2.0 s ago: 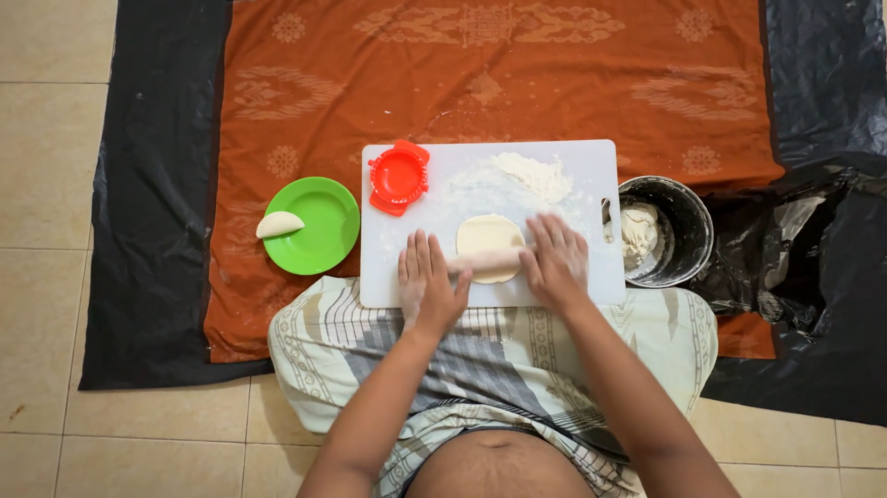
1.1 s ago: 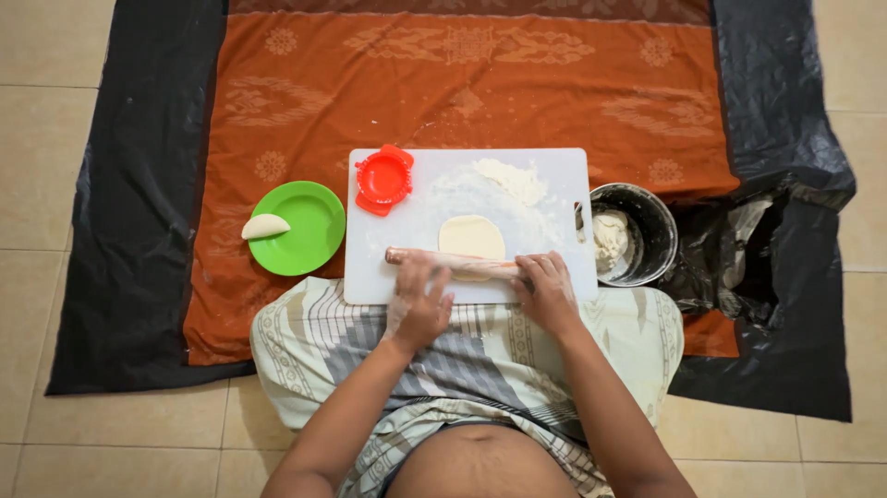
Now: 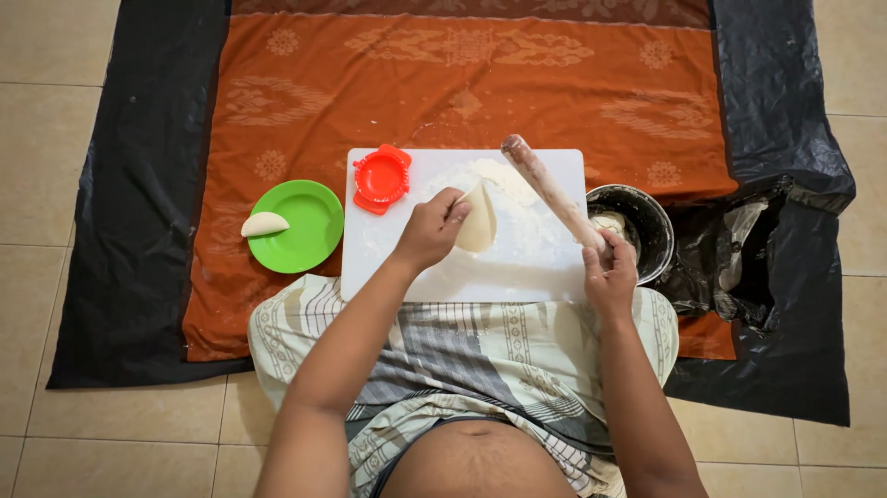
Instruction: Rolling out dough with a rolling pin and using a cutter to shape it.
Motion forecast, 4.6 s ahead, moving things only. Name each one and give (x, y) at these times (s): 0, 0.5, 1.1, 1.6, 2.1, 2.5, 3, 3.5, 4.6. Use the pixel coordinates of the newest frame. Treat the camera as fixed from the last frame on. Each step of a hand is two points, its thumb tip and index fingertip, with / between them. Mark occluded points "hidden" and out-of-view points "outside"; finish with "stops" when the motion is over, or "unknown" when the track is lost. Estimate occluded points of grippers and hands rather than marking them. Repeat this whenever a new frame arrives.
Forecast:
wooden rolling pin: (560, 203) (481, 255) (473, 226) (470, 217) (476, 237) (491, 225) (526, 204) (531, 208) (478, 250)
flat round piece of dough: (474, 219) (465, 238) (467, 238) (467, 239) (467, 233) (466, 237) (465, 237) (466, 232) (467, 247)
left hand: (465, 205)/(467, 209) (448, 254)/(429, 223) (452, 207)/(426, 177) (450, 205)/(424, 172) (458, 255)/(437, 222) (489, 272)/(481, 266) (498, 281)/(509, 267) (482, 252)/(482, 255) (454, 242)/(436, 215)
right hand: (586, 249)/(603, 232) (524, 273)/(523, 249) (510, 220)/(523, 202) (496, 195)/(514, 172) (513, 241)/(519, 217) (528, 254)/(534, 228) (548, 241)/(566, 222) (552, 241)/(570, 225) (502, 262)/(507, 236)

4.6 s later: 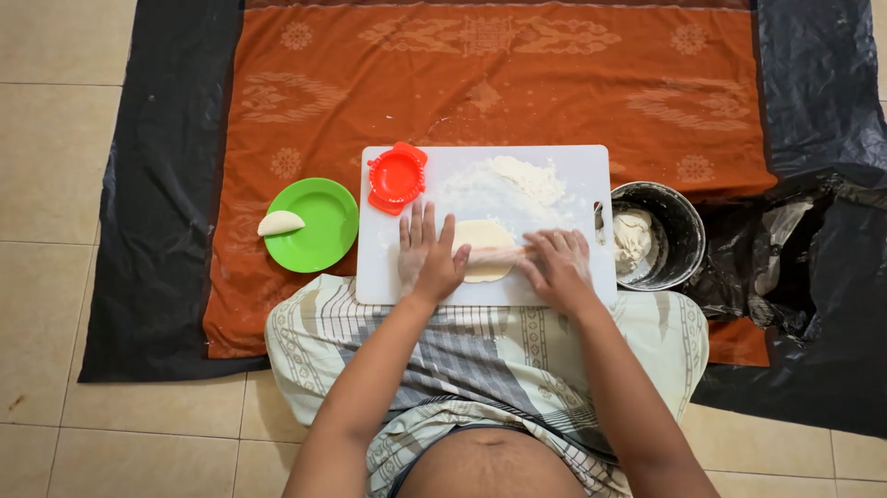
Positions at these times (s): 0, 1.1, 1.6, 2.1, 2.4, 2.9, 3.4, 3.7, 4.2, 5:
wooden rolling pin: (493, 256) (475, 219) (473, 260) (524, 185) (518, 187) (507, 206) stops
flat round piece of dough: (482, 249) (482, 252) (480, 248) (480, 248) (480, 248) (478, 248) (474, 255) (508, 254) (552, 256) (550, 270)
red plastic dumpling mold: (398, 177) (398, 177) (398, 177) (398, 177) (398, 177) (398, 177) (398, 177) (406, 189) (477, 234) (474, 254)
left hand: (469, 244)/(451, 215) (453, 171)/(423, 142) (431, 255)/(413, 219) (415, 244)/(380, 217) (425, 247)/(392, 219) (430, 248)/(407, 224) (411, 228)/(394, 203) (412, 222)/(405, 210) (501, 281)/(491, 262) (463, 273)/(462, 263)
right hand: (519, 264)/(524, 237) (510, 179)/(530, 153) (519, 291)/(518, 265) (560, 215)/(569, 192) (549, 223)/(555, 198) (489, 232)/(488, 213) (485, 243)/(489, 239) (530, 245)/(531, 247) (576, 249)/(576, 246) (580, 264)/(577, 262)

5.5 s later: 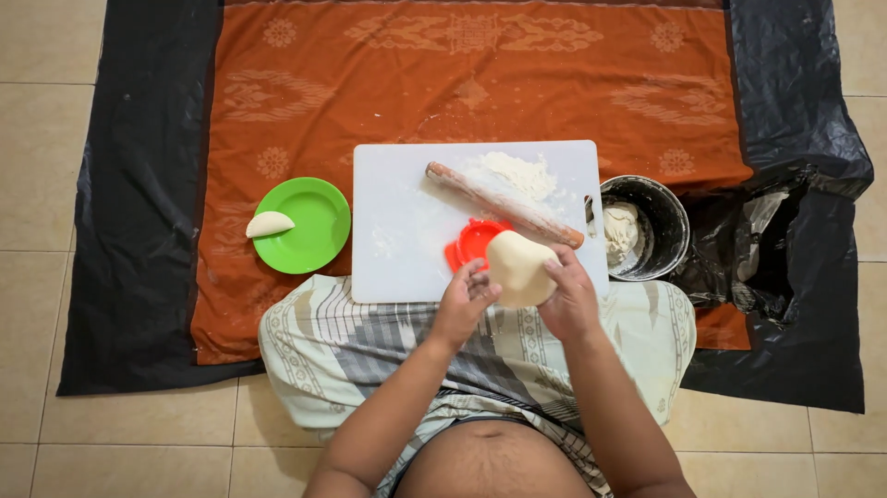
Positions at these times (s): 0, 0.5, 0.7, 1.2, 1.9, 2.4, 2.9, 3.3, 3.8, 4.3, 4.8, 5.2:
flat round piece of dough: (521, 268) (486, 247) (487, 248) (485, 243) (486, 244) (487, 246) (485, 247) (482, 265) (477, 270) (477, 275) stops
red plastic dumpling mold: (477, 245) (477, 245) (477, 245) (477, 245) (497, 269) (493, 274) (486, 272) (493, 248) (455, 254) (452, 268) (451, 270) (458, 273)
left hand: (501, 289)/(481, 261) (466, 247)/(458, 232) (463, 246)/(454, 234) (459, 244)/(440, 223) (460, 256)/(449, 239) (454, 248)/(449, 239) (479, 253)/(457, 244) (469, 261)/(464, 237) (472, 257)/(466, 242) (470, 261)/(467, 246) (475, 262)/(466, 250) (482, 264)/(478, 252)
right hand: (547, 262)/(547, 248) (509, 241)/(513, 227) (512, 244)/(515, 233) (516, 249)/(526, 243) (492, 274)/(490, 274) (488, 284)/(486, 269) (482, 283)/(476, 282) (498, 259)/(513, 229) (482, 258)/(501, 222) (482, 259)/(494, 226) (483, 263)/(490, 234) (486, 262)/(492, 238)

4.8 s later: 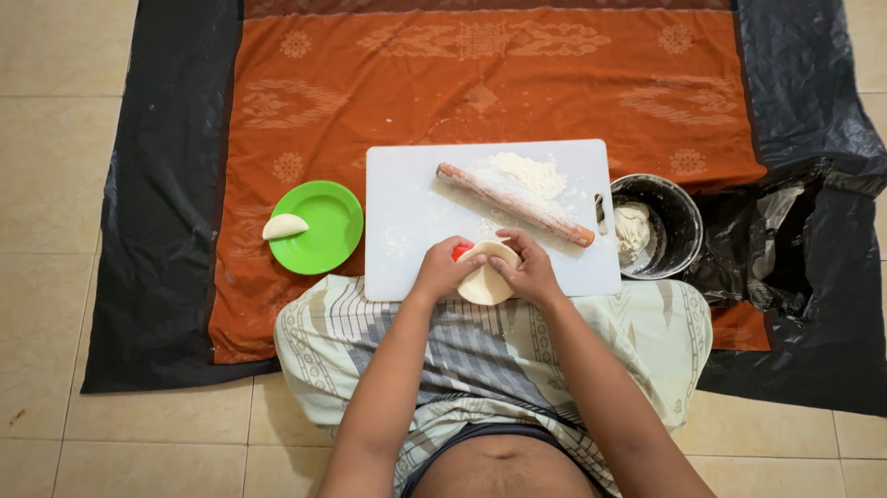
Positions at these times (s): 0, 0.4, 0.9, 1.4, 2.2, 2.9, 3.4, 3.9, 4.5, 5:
flat round piece of dough: (486, 274) (490, 280) (492, 270) (497, 263) (483, 258) (483, 255) (485, 261) (485, 269) (487, 272) (486, 283)
left hand: (486, 261)/(477, 250) (493, 262)/(488, 251) (495, 255)/(484, 246) (490, 249)/(479, 244) (484, 265)/(458, 234) (473, 260)/(459, 229) (476, 253)/(463, 237) (478, 250)/(474, 244) (482, 252)/(478, 247) (470, 253)/(474, 239)
right hand: (494, 262)/(501, 233) (497, 261)/(503, 238) (505, 262)/(510, 233) (505, 256)/(516, 228) (491, 266)/(503, 223) (489, 276)/(503, 226) (501, 262)/(505, 235) (495, 260)/(497, 245) stops

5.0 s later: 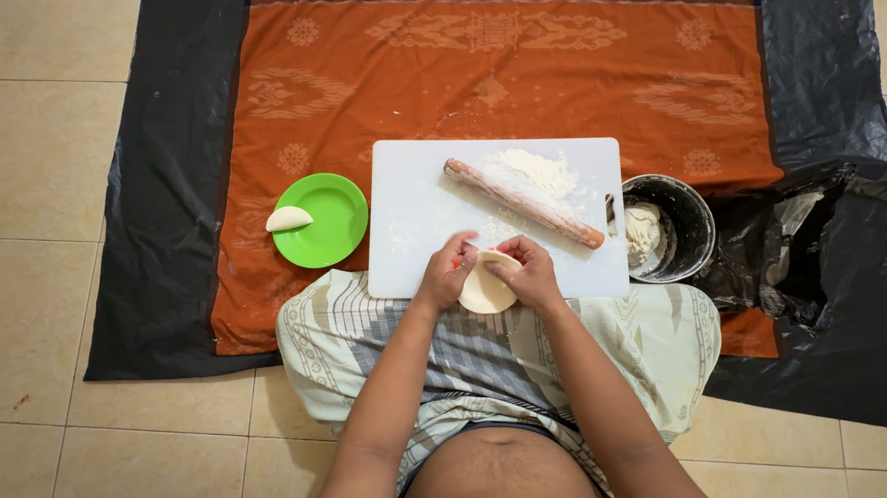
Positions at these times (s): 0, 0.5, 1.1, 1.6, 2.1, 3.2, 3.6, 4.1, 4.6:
flat round piece of dough: (488, 282) (487, 267) (494, 262) (493, 271) (492, 276) (487, 261) (487, 273) (482, 262) (486, 258)
red plastic dumpling mold: (462, 261) (474, 238) (495, 232) (515, 249) (494, 251) (490, 255) (486, 248) (482, 256) (490, 252)
left hand: (472, 252)/(476, 237) (477, 263)/(461, 221) (474, 262)/(473, 238) (479, 260)/(474, 243) (481, 260)/(477, 246) (471, 262)/(459, 224) (480, 264)/(473, 240) (468, 250)/(458, 230) (484, 266)/(462, 221)
right hand: (488, 267)/(500, 250) (498, 258)/(506, 234) (504, 259)/(516, 227) (507, 260)/(517, 231) (499, 266)/(512, 242) (495, 278)/(508, 234) (497, 257)/(505, 247) (496, 271)/(512, 222) (496, 278)/(511, 222)

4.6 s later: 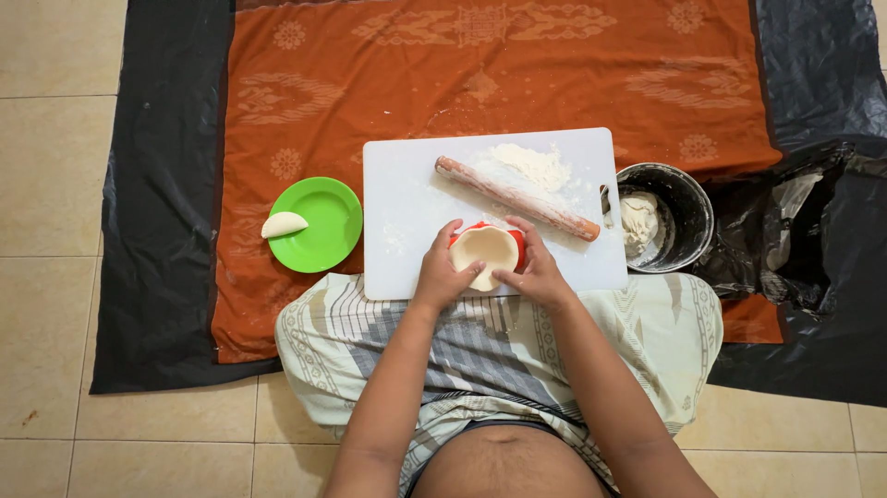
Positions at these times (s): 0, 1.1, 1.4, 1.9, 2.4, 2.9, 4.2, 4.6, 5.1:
flat round piece of dough: (484, 256) (484, 243) (483, 242) (484, 239) (479, 239) hidden hidden hidden hidden
red plastic dumpling mold: (488, 249) (487, 260) (486, 261) (483, 258) (481, 258) (485, 267) (456, 238) stops
left hand: (481, 264)/(459, 219) (493, 278)/(470, 231) (496, 280)/(474, 246) (495, 257)/(482, 245) (493, 256)/(482, 239) (492, 266)/(485, 245) (460, 232)/(441, 225) (443, 230)/(435, 224) (437, 237)/(431, 224)
right hand: (495, 276)/(508, 218) (525, 244)/(495, 226) (516, 217)/(490, 242) (517, 218)/(499, 242) (513, 220)/(496, 241) (490, 247)/(486, 219) (478, 279)/(483, 238) (488, 254)/(487, 244) (487, 253)/(498, 232)

